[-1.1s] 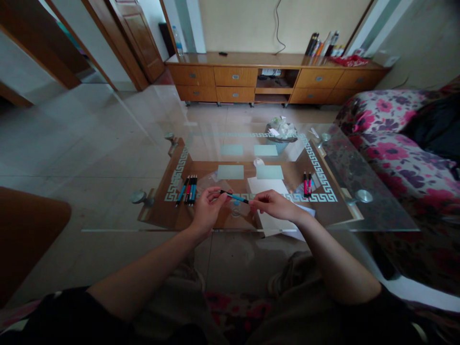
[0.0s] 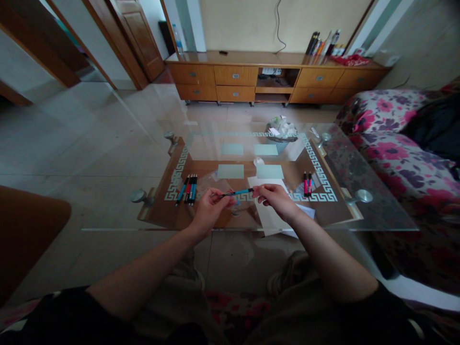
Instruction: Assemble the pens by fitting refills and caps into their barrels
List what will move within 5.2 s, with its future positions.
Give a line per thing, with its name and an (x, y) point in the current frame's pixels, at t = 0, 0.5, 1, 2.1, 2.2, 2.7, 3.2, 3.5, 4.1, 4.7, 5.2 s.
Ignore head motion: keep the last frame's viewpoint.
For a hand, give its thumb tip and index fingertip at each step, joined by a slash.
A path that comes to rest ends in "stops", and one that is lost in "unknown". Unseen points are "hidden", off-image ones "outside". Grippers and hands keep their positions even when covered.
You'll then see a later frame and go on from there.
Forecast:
blue pen with black grip: (240, 193) (251, 197) hidden (312, 186) (312, 186) (311, 186) hidden hidden hidden (312, 184) (312, 184)
blue pen barrel: (182, 190) (182, 190) (182, 190) (182, 190) (182, 190) (182, 190) (182, 188) (182, 188) (195, 179) (235, 209) (238, 201)
black pen grip with tip: hidden hidden hidden hidden hidden hidden hidden hidden (203, 172) (244, 209) (248, 201)
left hand: (230, 197)/(222, 197) (250, 228)/(247, 213) (244, 222)/(249, 217) (243, 222)/(247, 221) (243, 222)/(247, 221) (217, 194)/(219, 193) (182, 185)/(180, 183) (182, 184)/(181, 185) (198, 179)/(196, 179) (237, 213)/(241, 211) (234, 206)/(242, 200)
right hand: (254, 187)/(253, 195) (246, 205)/(245, 191) unknown

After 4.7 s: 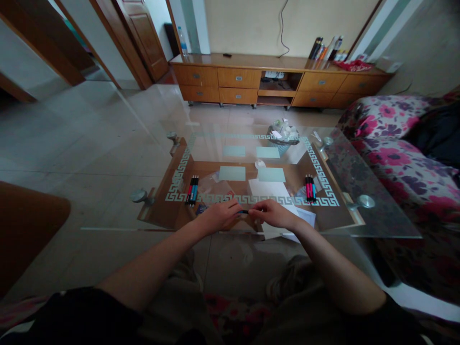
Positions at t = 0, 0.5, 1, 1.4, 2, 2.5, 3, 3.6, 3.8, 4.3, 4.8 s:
blue pen barrel: (237, 212) (240, 204) (240, 206) (240, 206) (240, 205) (240, 205) (240, 202) stops
black pen grip with tip: (246, 212) (250, 204) (249, 206) (251, 206) (249, 205) (249, 205) (254, 198) (260, 191) (262, 189) (267, 192) (272, 194)
left hand: (239, 215)/(242, 214) (236, 209)/(244, 202) (237, 209)/(243, 203) (237, 209)/(241, 204) (237, 209)/(241, 204) (236, 209)/(240, 204) (234, 208)/(243, 198) (230, 207)/(244, 194) (230, 207)/(244, 194) (230, 207)/(245, 195) (234, 207)/(240, 197)
right hand: (249, 211)/(250, 218) (253, 196)/(256, 213) (252, 207)/(253, 213) (252, 198)/(254, 215) (251, 202)/(253, 214) (251, 200)/(253, 211) (255, 202)/(256, 197) (264, 188)/(263, 187) (266, 186)/(266, 186) (261, 196)/(258, 192) (257, 194)/(256, 196)

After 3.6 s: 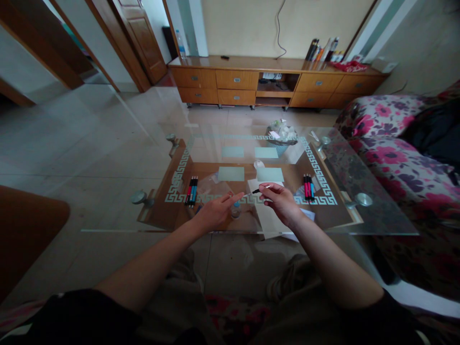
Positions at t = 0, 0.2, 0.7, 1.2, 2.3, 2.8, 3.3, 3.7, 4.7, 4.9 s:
blue pen barrel: (236, 202) (236, 202) (236, 203) (235, 202) (228, 197) (229, 197) (232, 187) (228, 198) hidden hidden
black pen grip with tip: (258, 191) (260, 189) (265, 192) (270, 194) (276, 192) (276, 190) stops
thin white pen refill: (246, 196) (246, 195) (247, 195) (248, 197) (257, 195) (258, 195) (258, 194) (258, 194) (249, 194) (243, 191)
left hand: (229, 207)/(243, 194) (229, 207)/(243, 194) (228, 207)/(243, 195) (232, 207)/(239, 197) (226, 204)/(235, 201) (225, 200)/(234, 192) (234, 205)/(236, 186) (227, 202)/(233, 199) (238, 202)/(240, 201) (239, 203)/(245, 194)
right hand: (261, 187)/(261, 187) (263, 185)/(264, 186) (259, 195)/(256, 192) (255, 193)/(255, 196) (262, 192)/(266, 189) (264, 192)/(267, 188) stops

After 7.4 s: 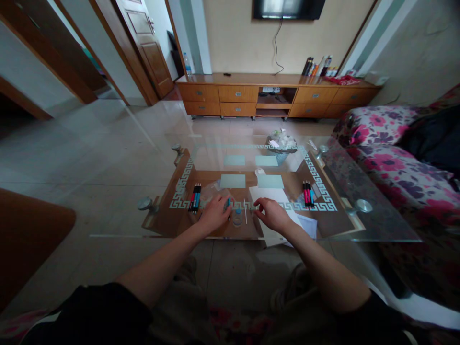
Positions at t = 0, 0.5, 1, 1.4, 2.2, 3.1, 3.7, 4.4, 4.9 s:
blue pen barrel: (228, 203) (230, 205) (229, 204) (232, 205) (232, 205) (241, 212) stops
thin white pen refill: (246, 213) (246, 213) (246, 212) (246, 212) (248, 216) (251, 196) (260, 194) (256, 199) (252, 203)
left hand: (231, 206)/(231, 197) (233, 200)/(232, 196) (233, 199)/(230, 195) (235, 200)/(233, 196) (234, 200)/(232, 195) (244, 210)/(244, 203) (246, 215)/(247, 209) stops
right hand: (257, 211)/(256, 207) (256, 212)/(254, 209) (249, 221)/(246, 221) (250, 222)/(250, 226) (255, 224)/(256, 225) (250, 207)/(249, 209) (256, 197)/(255, 199) (255, 198)/(255, 202) (249, 208)/(247, 208)

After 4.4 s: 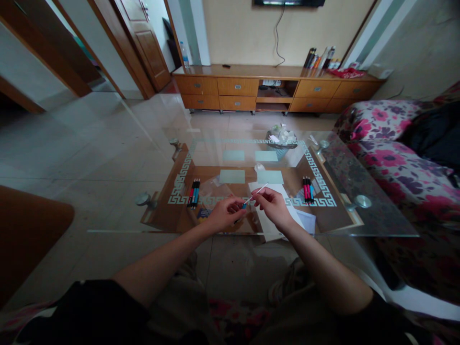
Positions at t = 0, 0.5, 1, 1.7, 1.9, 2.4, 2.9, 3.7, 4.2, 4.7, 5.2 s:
thin white pen refill: (255, 195) (251, 198) (250, 201) (264, 197) (268, 195) (278, 192) (268, 198) (261, 195) (256, 198) (257, 195) (260, 193)
right hand: (254, 193)/(254, 197) (248, 203)/(247, 204) (252, 197)/(251, 199) (248, 202)/(249, 204) (248, 203)/(247, 204) (278, 177)/(277, 179) (267, 202)/(264, 201) (250, 201)/(249, 199) (247, 204)/(246, 205) (249, 199)/(248, 204) (257, 191)/(253, 191)

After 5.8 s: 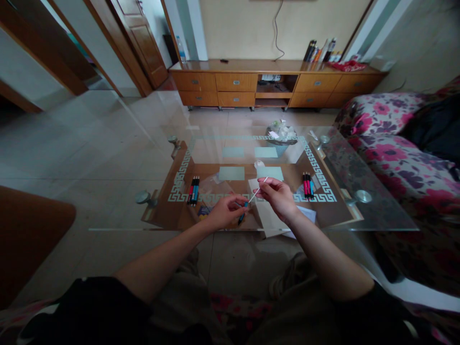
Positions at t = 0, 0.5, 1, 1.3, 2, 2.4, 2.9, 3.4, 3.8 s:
thin white pen refill: (258, 190) (254, 191) (251, 194) (251, 197) (249, 200) (250, 201) (243, 193) stops
right hand: (260, 183)/(261, 183) (254, 189)/(255, 185) (252, 190)/(253, 190) (252, 190)/(253, 192) (251, 193)/(252, 197) (251, 195)/(250, 198) (253, 197)/(251, 196) (252, 204)/(249, 200) (253, 204)/(251, 202)

